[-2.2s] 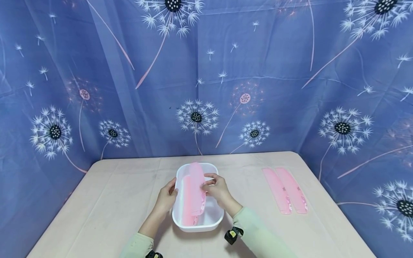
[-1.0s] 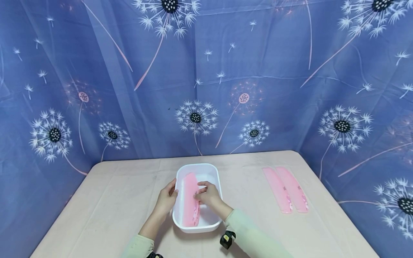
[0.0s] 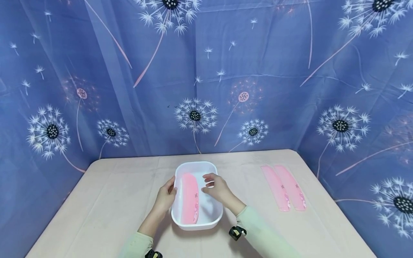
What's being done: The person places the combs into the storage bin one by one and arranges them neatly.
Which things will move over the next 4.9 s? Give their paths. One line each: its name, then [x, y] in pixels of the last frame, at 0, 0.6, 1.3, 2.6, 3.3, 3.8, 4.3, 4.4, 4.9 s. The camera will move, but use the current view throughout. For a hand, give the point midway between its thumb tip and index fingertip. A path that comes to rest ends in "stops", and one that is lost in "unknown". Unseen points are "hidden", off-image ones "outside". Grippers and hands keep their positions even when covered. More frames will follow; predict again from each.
pink comb: [277, 188] [277, 188] [277, 188] [277, 188] [273, 188] [272, 188] [272, 188] [272, 187] [268, 187]
right hand: [205, 184] [228, 173] [254, 169] [279, 179] [278, 184] [278, 184] [278, 185] [279, 184] [277, 181]

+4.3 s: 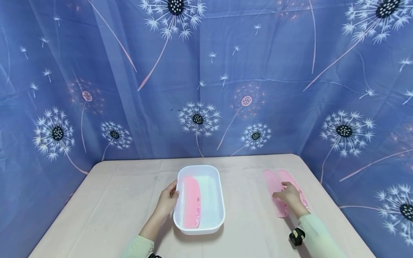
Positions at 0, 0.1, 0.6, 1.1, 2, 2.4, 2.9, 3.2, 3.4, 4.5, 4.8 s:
pink comb: [276, 192] [275, 192] [271, 191] [266, 189] [249, 185] [243, 184] [236, 185] [233, 185] [230, 187] [222, 190] [220, 192]
right hand: [281, 190] [282, 189] [280, 186] [275, 184] [257, 179] [251, 178] [245, 179] [241, 180] [238, 181] [228, 184] [227, 186]

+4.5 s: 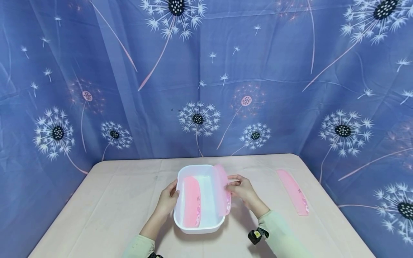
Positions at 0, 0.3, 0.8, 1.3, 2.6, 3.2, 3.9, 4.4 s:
pink comb: [222, 190] [220, 191] [208, 201] stops
right hand: [228, 184] [227, 185] [226, 185] [244, 180] [293, 177] [297, 184] [298, 189] [298, 190]

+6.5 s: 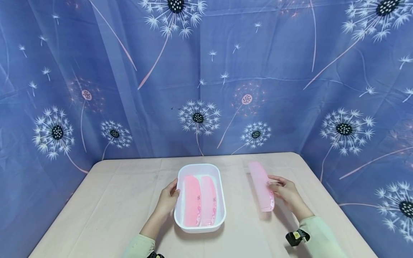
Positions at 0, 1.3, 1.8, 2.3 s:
pink comb: [262, 186] [230, 187] [224, 190] [222, 191]
right hand: [271, 182] [239, 182] [232, 184] [228, 185]

